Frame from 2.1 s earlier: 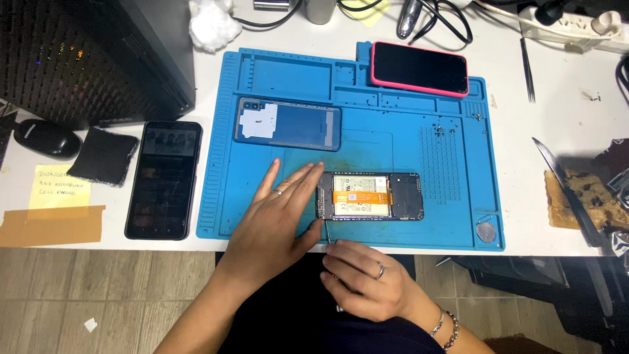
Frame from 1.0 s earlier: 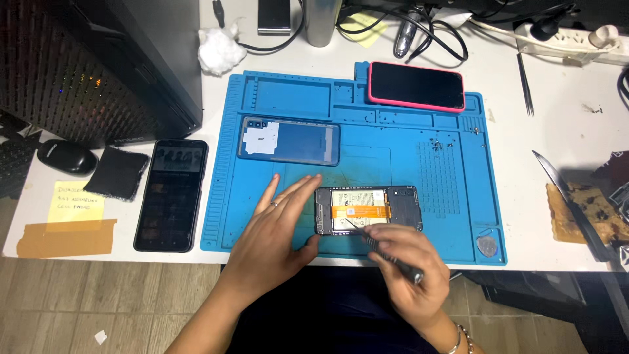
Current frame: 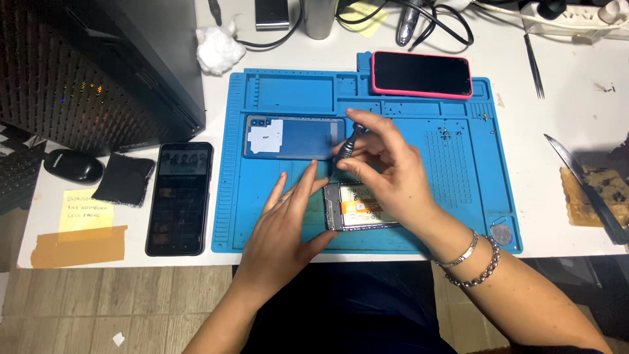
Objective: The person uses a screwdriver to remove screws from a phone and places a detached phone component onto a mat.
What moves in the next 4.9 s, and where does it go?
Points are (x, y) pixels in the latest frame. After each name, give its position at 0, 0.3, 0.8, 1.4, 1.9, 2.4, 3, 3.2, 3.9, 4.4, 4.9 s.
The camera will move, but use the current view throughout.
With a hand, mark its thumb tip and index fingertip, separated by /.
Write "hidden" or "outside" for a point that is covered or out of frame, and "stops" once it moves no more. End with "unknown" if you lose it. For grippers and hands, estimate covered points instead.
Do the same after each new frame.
precision screwdriver: (345, 151) (347, 152) (338, 158) (332, 159) (329, 161) (334, 157) (335, 153) stops
left hand: (338, 233)/(316, 162) (338, 234)/(310, 160) (340, 234)/(311, 159) (339, 235)/(312, 159) (340, 235)/(309, 159) (342, 234)/(310, 159) (340, 232)/(311, 160) (340, 232)/(311, 160) (339, 232)/(312, 162) (341, 228)/(331, 194) (330, 217)/(330, 216)
right hand: (340, 161)/(349, 115) (340, 164)/(349, 117) (329, 175)/(330, 126) (336, 168)/(330, 127) (348, 165)/(324, 130) (353, 158)/(334, 128) (331, 163)/(333, 121) (335, 160)/(333, 121) (335, 161)/(335, 123) (329, 164)/(335, 121) (330, 160)/(335, 118)

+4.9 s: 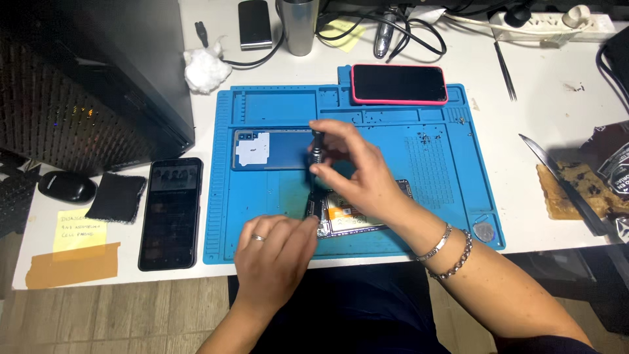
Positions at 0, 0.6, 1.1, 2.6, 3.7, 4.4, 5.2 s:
precision screwdriver: (316, 157) (340, 137) (335, 142) (346, 138) (346, 140) (348, 140) (353, 136)
small black phone speaker cover: (313, 206) (280, 200) (269, 193) (267, 243) (269, 212) (272, 210) (289, 233)
left hand: (314, 223)/(314, 222) (264, 204)/(266, 206) (247, 172)/(256, 169) (236, 240)/(227, 250) (255, 193)/(263, 193) (256, 196)/(259, 197) (261, 241)/(257, 237)
right hand: (311, 168)/(312, 128) (335, 148)/(351, 104) (341, 152)/(352, 107) (343, 149)/(359, 104) (342, 150)/(361, 105) (342, 151)/(360, 105) (347, 147)/(368, 101)

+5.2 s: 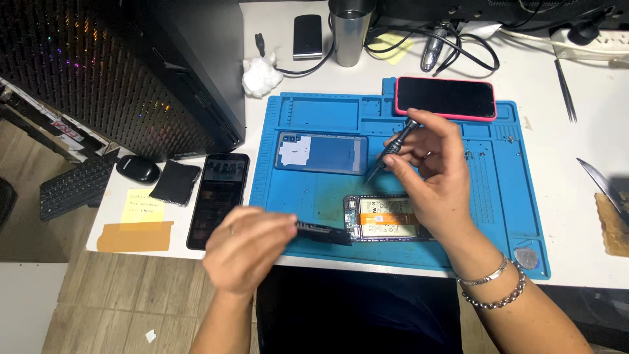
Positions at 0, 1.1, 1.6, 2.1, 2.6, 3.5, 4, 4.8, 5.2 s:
precision screwdriver: (392, 148) (423, 140) (426, 139) (425, 140) stops
small black phone speaker cover: (322, 233) (342, 186) (330, 203) (332, 206) (327, 210) (343, 183) stops
left hand: (296, 237)/(294, 232) (322, 178)/(325, 180) (322, 173)/(321, 170) (330, 205)/(341, 192) (326, 213)/(324, 204) (318, 209)/(337, 193) (300, 220)/(328, 197) (297, 215)/(309, 194) (325, 190)/(323, 184)
right hand: (386, 158)/(411, 116) (417, 146)/(456, 106) (418, 146)/(456, 106) (416, 148)/(454, 106) (415, 149)/(453, 107) (416, 150)/(452, 109) (413, 148)/(449, 109) (414, 148)/(451, 107) (417, 149)/(454, 110)

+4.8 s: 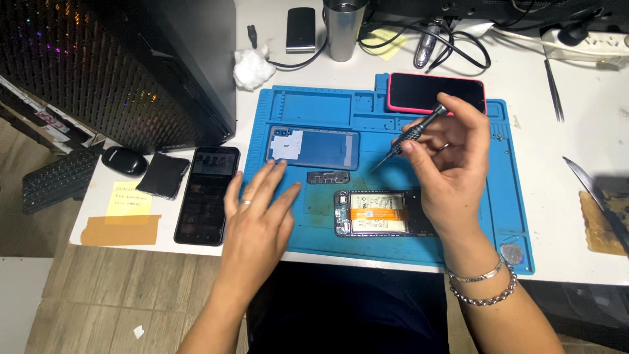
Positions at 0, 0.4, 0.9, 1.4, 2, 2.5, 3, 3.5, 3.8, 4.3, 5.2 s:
precision screwdriver: (410, 135) (414, 137) (435, 138) (463, 178) (437, 175) (435, 175) (428, 172) stops
left hand: (288, 208)/(299, 187) (316, 184)/(314, 177) (368, 243)/(367, 190) (361, 246)/(368, 190) (361, 247)/(362, 194) (358, 243)/(363, 194) (389, 251)/(379, 199) (403, 245)/(396, 205) stops
right hand: (405, 141)/(442, 101) (408, 143)/(444, 103) (427, 145)/(471, 104) (455, 188)/(494, 155) (432, 185)/(460, 153) (436, 186)/(456, 154) (430, 180)/(441, 150) (430, 179)/(438, 145) (429, 184)/(436, 154) (414, 190)/(432, 148) (426, 178)/(434, 144)

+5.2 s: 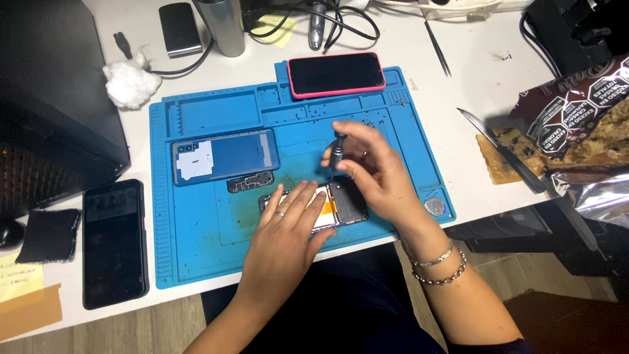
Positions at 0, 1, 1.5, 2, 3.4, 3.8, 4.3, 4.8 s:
precision screwdriver: (336, 154) (340, 153) (342, 153) (343, 158) (374, 143) (399, 154) stops
opened phone with exposed battery: (324, 206) (325, 206) (324, 207) (323, 207) (323, 207) (325, 207) (312, 210) (312, 210)
left hand: (337, 230)/(325, 195) (336, 231)/(326, 196) (336, 231)/(325, 195) (336, 232)/(324, 196) (322, 203)/(324, 186) (320, 185)/(328, 187) (326, 175)/(323, 174) (317, 155)/(319, 156)
right hand: (338, 161)/(336, 126) (334, 162)/(340, 123) (336, 165)/(344, 127) (350, 160)/(347, 131) (373, 147)/(399, 101) (399, 158)/(427, 119) (402, 159)/(427, 121) (399, 159)/(422, 121)

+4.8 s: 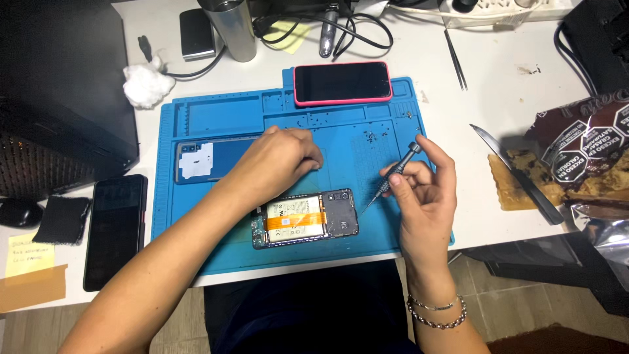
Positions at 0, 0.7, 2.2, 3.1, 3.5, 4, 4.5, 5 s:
precision screwdriver: (392, 174) (389, 174) (370, 161) (359, 163) (362, 160) (357, 165) stops
opened phone with exposed battery: (305, 218) (305, 218) (316, 216) stops
left hand: (314, 165)/(316, 165) (311, 164)/(315, 163) (336, 239)/(319, 194) stops
right hand: (394, 175)/(422, 138) (388, 176)/(417, 139) (366, 168)/(389, 129) (351, 174)/(368, 136) (354, 172)/(372, 134) (359, 171)/(365, 136) (339, 184)/(355, 137) (352, 176)/(364, 135)

